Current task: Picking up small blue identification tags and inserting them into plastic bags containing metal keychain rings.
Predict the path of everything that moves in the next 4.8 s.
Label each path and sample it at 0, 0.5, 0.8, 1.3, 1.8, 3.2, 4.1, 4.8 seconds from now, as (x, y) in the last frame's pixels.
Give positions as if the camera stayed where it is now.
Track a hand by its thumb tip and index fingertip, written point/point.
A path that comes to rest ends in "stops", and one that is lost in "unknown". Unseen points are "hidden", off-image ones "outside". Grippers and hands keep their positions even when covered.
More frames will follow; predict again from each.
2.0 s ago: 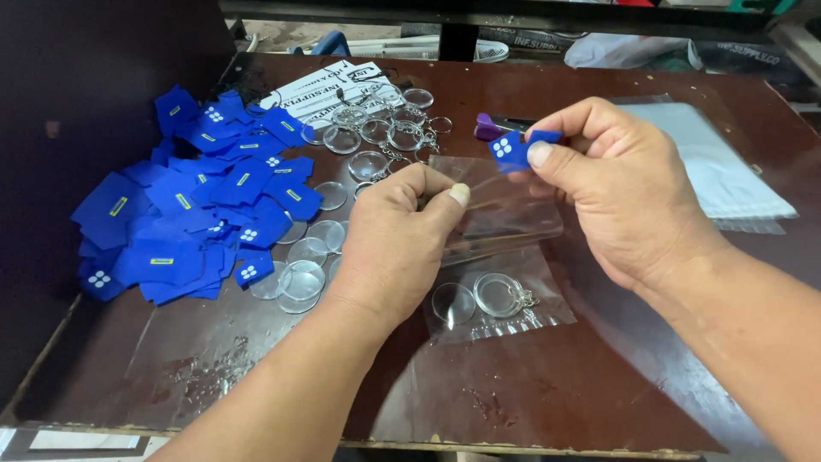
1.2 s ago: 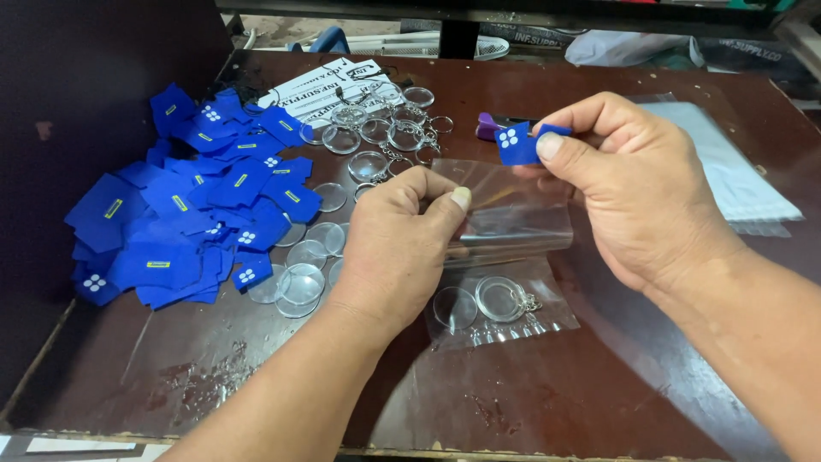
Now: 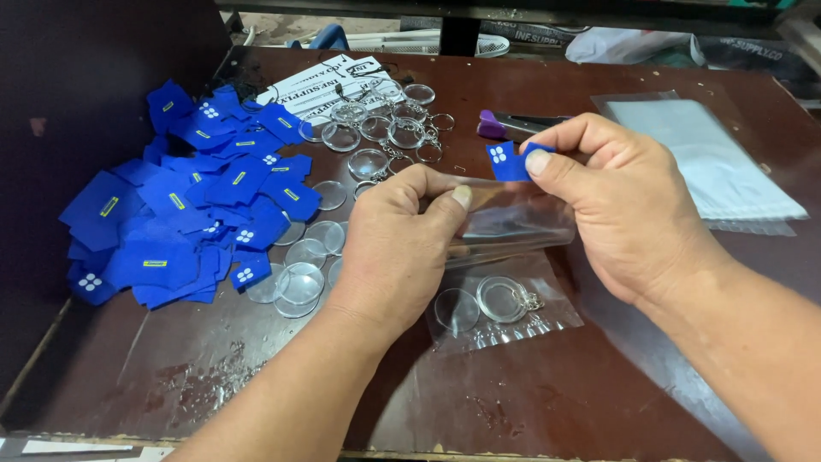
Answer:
small blue tag with four white dots: (512, 163) (519, 160) (512, 172) (516, 155) (515, 182) (428, 320) (459, 316) (564, 212)
clear plastic bag containing a keychain: (503, 261) (506, 256) (506, 255) (505, 254) (504, 255) (484, 230) (490, 235) (498, 249)
left hand: (460, 196)/(472, 207) (461, 197)/(464, 223) (462, 197)/(467, 218) (463, 200)/(470, 219) (461, 198)/(466, 221) (441, 170)/(445, 183) (453, 180)/(460, 197) (456, 184)/(463, 201)
right hand: (525, 159)/(526, 154) (534, 159)/(539, 144) (529, 171)/(526, 158) (535, 155)/(533, 146) (537, 159)/(527, 153) (469, 337)/(449, 300) (480, 307)/(479, 309) (570, 218)/(583, 224)

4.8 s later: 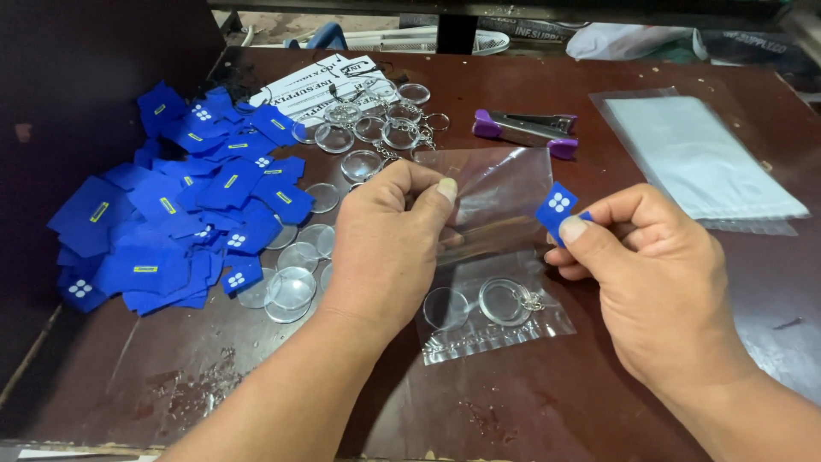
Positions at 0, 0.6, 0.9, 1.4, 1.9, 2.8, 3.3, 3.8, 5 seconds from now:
small blue tag with four white dots: (558, 214) (573, 193) (556, 121) (530, 140) (537, 134) (532, 123) (522, 119) (519, 129) (514, 139)
clear plastic bag containing a keychain: (491, 253) (478, 237) stops
left hand: (448, 187)/(456, 204) (442, 169)/(447, 183) (445, 171)/(448, 186) (448, 177)/(451, 202) (447, 182)/(452, 200) (444, 172)/(450, 183) (452, 182)/(460, 186) stops
right hand: (565, 220)/(577, 226) (586, 199)/(577, 174) (570, 127)/(581, 123) (548, 136)/(549, 133) (550, 145)/(559, 141) (548, 131)/(556, 126) (540, 122)/(548, 122) (537, 133)/(539, 129) (530, 142)/(534, 138)

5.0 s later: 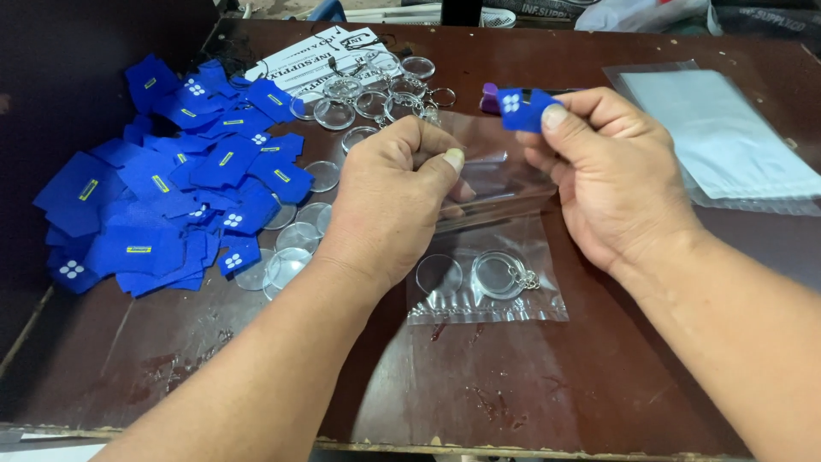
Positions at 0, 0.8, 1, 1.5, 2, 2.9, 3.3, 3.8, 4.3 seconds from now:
small blue tag with four white dots: (525, 110) (514, 119) (510, 120) (528, 103) (510, 125) (510, 115) (509, 114) (503, 128) (509, 119)
right hand: (542, 114)/(547, 109) (533, 118)/(537, 118) (533, 121)/(538, 120) (552, 106)/(554, 104) (532, 122)/(533, 123) (536, 118)/(538, 117) (539, 116)/(540, 117) (528, 126)/(532, 125) (538, 119)/(542, 117)

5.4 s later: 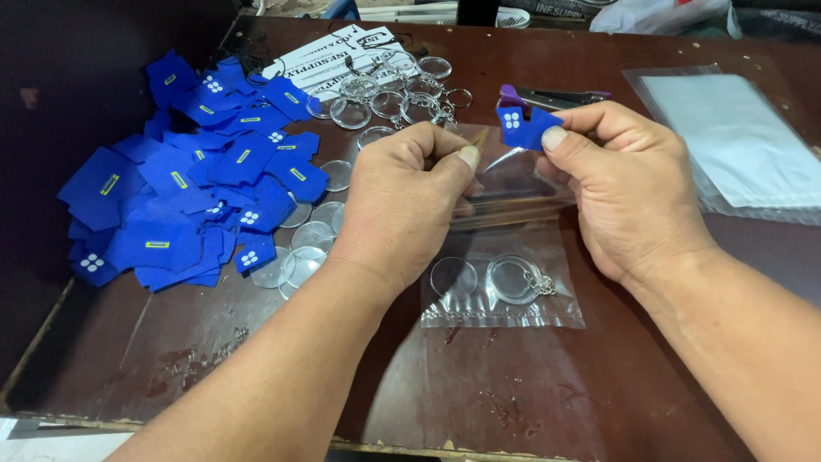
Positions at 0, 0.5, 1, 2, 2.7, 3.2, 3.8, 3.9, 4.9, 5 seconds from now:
small blue tag with four white dots: (525, 128) (528, 136) (529, 137) (496, 286) (496, 286) (481, 292) (563, 206) (555, 209) (536, 235) (531, 242)
clear plastic bag containing a keychain: (502, 226) (503, 226) (504, 224) (529, 162) (518, 172) (497, 159) (501, 186) (503, 188) (494, 196) (495, 198)
left hand: (470, 156)/(472, 175) (467, 155)/(472, 174) (468, 150)/(473, 165) (473, 113)/(473, 152) (461, 145)/(468, 163) (454, 140)/(461, 156) (450, 137)/(457, 161) (454, 138)/(461, 163) (450, 149)/(463, 140) (449, 147)/(462, 145)
right hand: (543, 133)/(548, 127) (577, 124)/(555, 112) (554, 130)/(544, 122) (603, 39)/(607, 42) (621, 93)/(634, 57) (501, 290)/(485, 256) (590, 208)/(587, 214) (575, 216)/(572, 222) (558, 234)/(538, 227) (555, 238)/(535, 229)

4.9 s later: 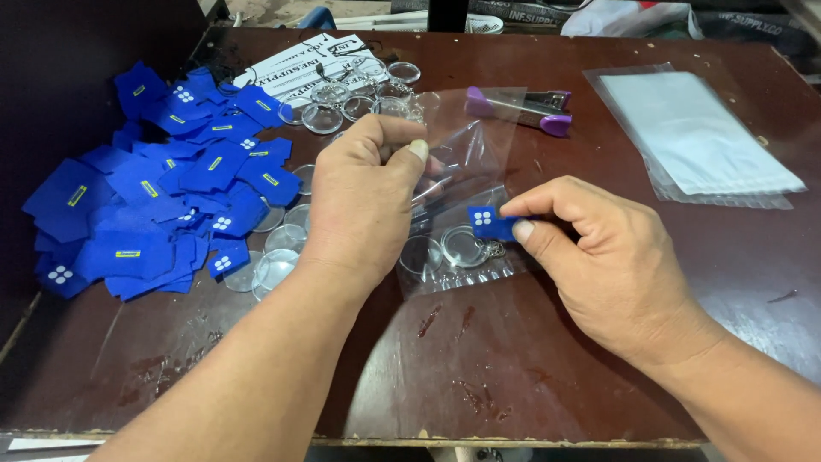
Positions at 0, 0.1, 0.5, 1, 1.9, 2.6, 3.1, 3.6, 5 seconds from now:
small blue tag with four white dots: (493, 223) (488, 230) (492, 227) (490, 229) (518, 160) (476, 185) (456, 193) (452, 194) (490, 163)
clear plastic bag containing a keychain: (462, 193) (463, 194) (458, 191) (465, 196) (470, 206) (470, 217) (457, 219) (456, 226) (466, 223)
left hand: (417, 148)/(429, 139) (416, 146)/(428, 145) (421, 143)/(431, 149) (425, 145)/(434, 146) (426, 148)/(433, 159) (433, 147)/(434, 168) (431, 145)/(439, 162) (437, 153)/(440, 171) (435, 156)/(438, 167)
right hand: (523, 226)/(504, 220) (521, 230)/(502, 222) (524, 228)/(512, 212) (526, 225)/(514, 222) (548, 161)/(542, 153) (504, 178)/(497, 176) (490, 185)/(479, 179) (489, 184)/(478, 170) (516, 159)/(512, 154)

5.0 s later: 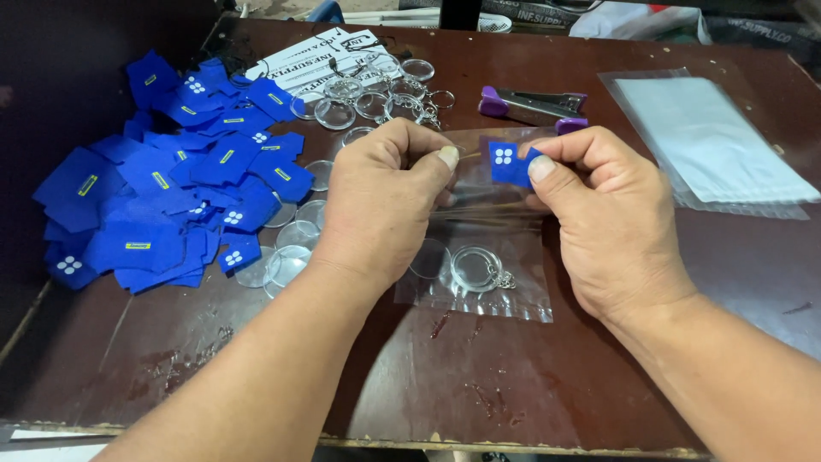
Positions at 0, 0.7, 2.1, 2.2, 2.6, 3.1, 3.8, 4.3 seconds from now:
small blue tag with four white dots: (512, 166) (527, 99) (507, 116) (508, 110) (537, 60) (516, 88) (512, 103) (510, 116)
right hand: (532, 162)/(528, 156) (550, 91)/(550, 94) (530, 109)/(528, 112) (533, 105)/(532, 103) (563, 53)/(567, 53) (535, 82)/(540, 83) (530, 95)/(533, 92) (528, 109)/(528, 105)

